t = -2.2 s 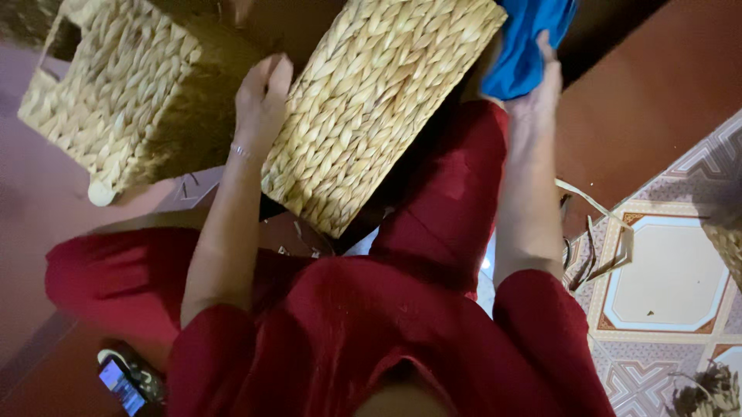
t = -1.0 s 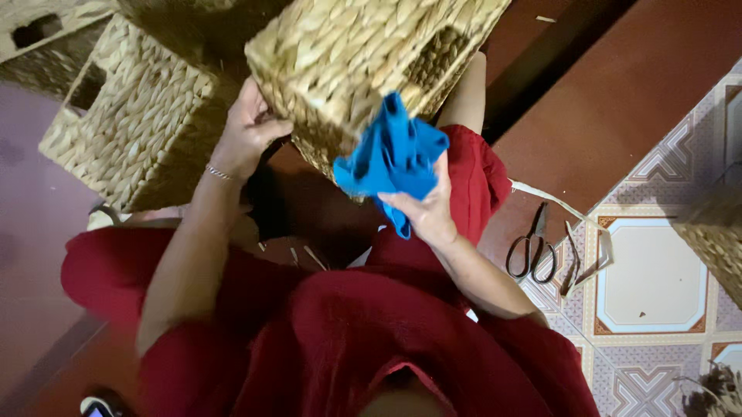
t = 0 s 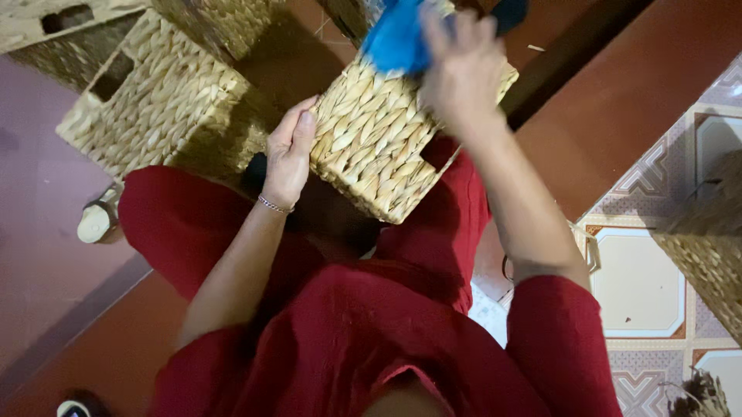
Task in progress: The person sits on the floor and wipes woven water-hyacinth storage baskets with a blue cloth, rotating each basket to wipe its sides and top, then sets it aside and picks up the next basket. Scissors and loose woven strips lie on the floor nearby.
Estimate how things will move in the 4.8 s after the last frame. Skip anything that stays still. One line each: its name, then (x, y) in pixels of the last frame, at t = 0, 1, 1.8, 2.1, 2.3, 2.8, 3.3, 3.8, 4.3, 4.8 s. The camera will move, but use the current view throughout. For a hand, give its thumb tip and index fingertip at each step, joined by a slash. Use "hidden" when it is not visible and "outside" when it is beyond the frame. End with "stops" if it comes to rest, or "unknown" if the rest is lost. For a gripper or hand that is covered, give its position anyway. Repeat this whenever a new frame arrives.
woven water-hyacinth basket: (400, 133) (392, 129) (396, 123) (411, 97) (400, 127) (409, 97) (401, 114) (413, 89) (397, 124) (396, 121)
blue cloth: (400, 37) (404, 22) (417, 14) (347, 166) (398, 47) (346, 165) outside (362, 172) (416, 68) (403, 68)
right hand: (445, 69)/(429, 16) (428, 68)/(427, 9) (435, 65)/(437, 6) (384, 197)/(363, 149) (427, 81)/(423, 30) (386, 194)/(365, 150) (462, 27)/outside (401, 192)/(385, 151) (442, 110)/(435, 61) (436, 93)/(430, 42)

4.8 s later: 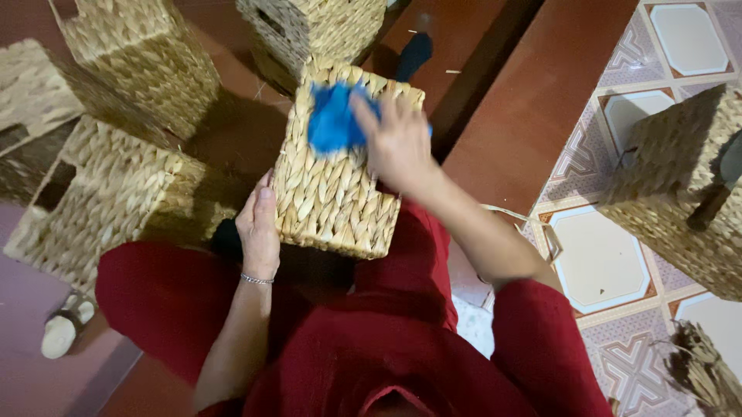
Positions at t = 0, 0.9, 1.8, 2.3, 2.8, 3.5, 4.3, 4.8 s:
woven water-hyacinth basket: (345, 162) (344, 160) (346, 157) (350, 148) (344, 170) (341, 174) (341, 173) (344, 163)
blue cloth: (339, 117) (347, 71) (348, 67) (309, 227) (347, 102) (359, 108) (374, 115) (339, 230)
left hand: (267, 189)/(273, 171) (262, 193)/(272, 174) (271, 187)/(278, 168) (266, 184)/(278, 168) (265, 186)/(277, 168) (262, 188)/(274, 168) (259, 190)/(270, 169) (252, 194)/(266, 175)
right hand: (374, 131)/(356, 92) (374, 98)/(362, 53) (387, 76)/(370, 39) (356, 241)/(323, 213) (381, 113)/(364, 86) unknown

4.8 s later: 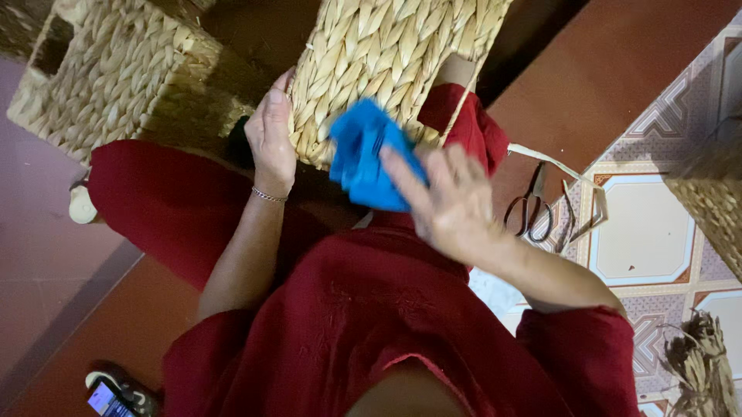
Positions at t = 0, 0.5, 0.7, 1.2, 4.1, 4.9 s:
woven water-hyacinth basket: (388, 70) (380, 85) (380, 79) (373, 72) (359, 101) (372, 92)
blue cloth: (371, 156) (488, 20) (528, 42) (481, 61) hidden (398, 26)
left hand: (273, 92)/(291, 70) (283, 96)/(297, 73) (286, 91)/(287, 62) outside (260, 123)/(267, 143) (262, 129)/(265, 138)
right hand: (416, 185)/(391, 147) (509, 42)/outside (538, 38)/(540, 15) (471, 50)/(452, 43) unknown

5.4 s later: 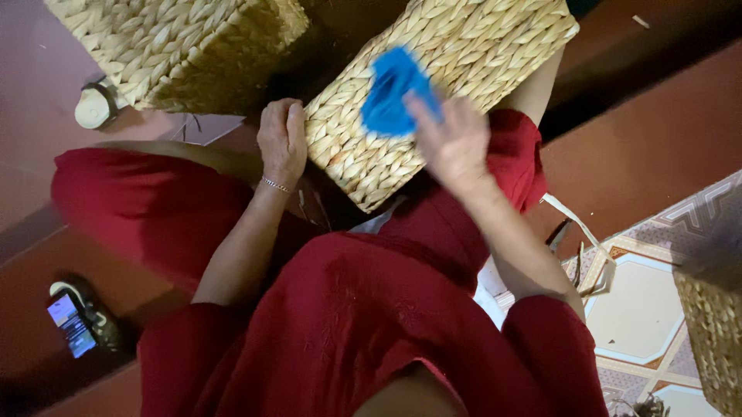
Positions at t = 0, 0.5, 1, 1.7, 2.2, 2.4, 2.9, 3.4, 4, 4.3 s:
woven water-hyacinth basket: (435, 87) (444, 115) (443, 115) (442, 80) (422, 91) (435, 74) (413, 80) (433, 73) (423, 76) (428, 61)
blue cloth: (398, 93) (513, 95) (521, 98) (371, 135) (447, 4) (334, 163) outside (362, 139) (394, 83) (334, 143)
left hand: (293, 108)/(297, 109) (319, 141)/(323, 134) (357, 174)/(340, 158) (314, 100)/(309, 107) (306, 97)/(311, 101) (302, 93)/(317, 107) (315, 92)/(315, 104) (312, 90)/(311, 101) (313, 79)/(312, 92) (315, 72)/(313, 86)
right hand: (428, 126)/(413, 95) (510, 130)/(530, 97) (516, 137)/(540, 104) (408, 156)/(385, 135) (462, 47)/(461, 11) (370, 171)/(340, 160) (524, 25)/outside (402, 150)/(379, 132) (406, 124)/(403, 94) (354, 182)/(336, 155)

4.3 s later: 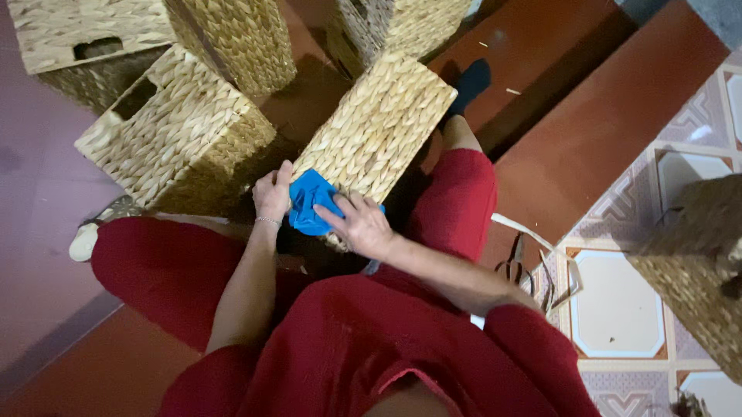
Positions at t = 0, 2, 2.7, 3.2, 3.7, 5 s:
woven water-hyacinth basket: (371, 139) (352, 171) (341, 182) (359, 162) (357, 159) (352, 161)
blue cloth: (312, 203) hidden (353, 141) (303, 197) (430, 83) (325, 157)
left hand: (288, 161)/(288, 175) (268, 170)/(276, 181) (264, 172)/(269, 185) (261, 175)/(267, 186) (264, 175)/(270, 186) (257, 176)/(264, 181)

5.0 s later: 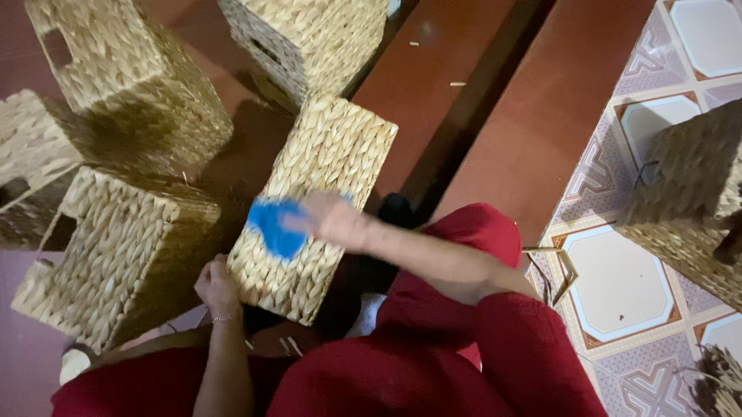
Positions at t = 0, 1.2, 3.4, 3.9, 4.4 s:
woven water-hyacinth basket: (313, 206) (316, 208) (343, 196) stops
blue cloth: (277, 227) (284, 192) (452, 143) (355, 146) (355, 148)
left hand: (218, 255)/(228, 256) (221, 246)/(231, 250) (288, 263)/(259, 239) (267, 257)/(260, 245) (269, 254)/(263, 244)
right hand: (312, 221)/(290, 221) (316, 207)/(294, 201) (440, 124)/(440, 117) (369, 164)/(363, 149) (384, 142)/(384, 141)

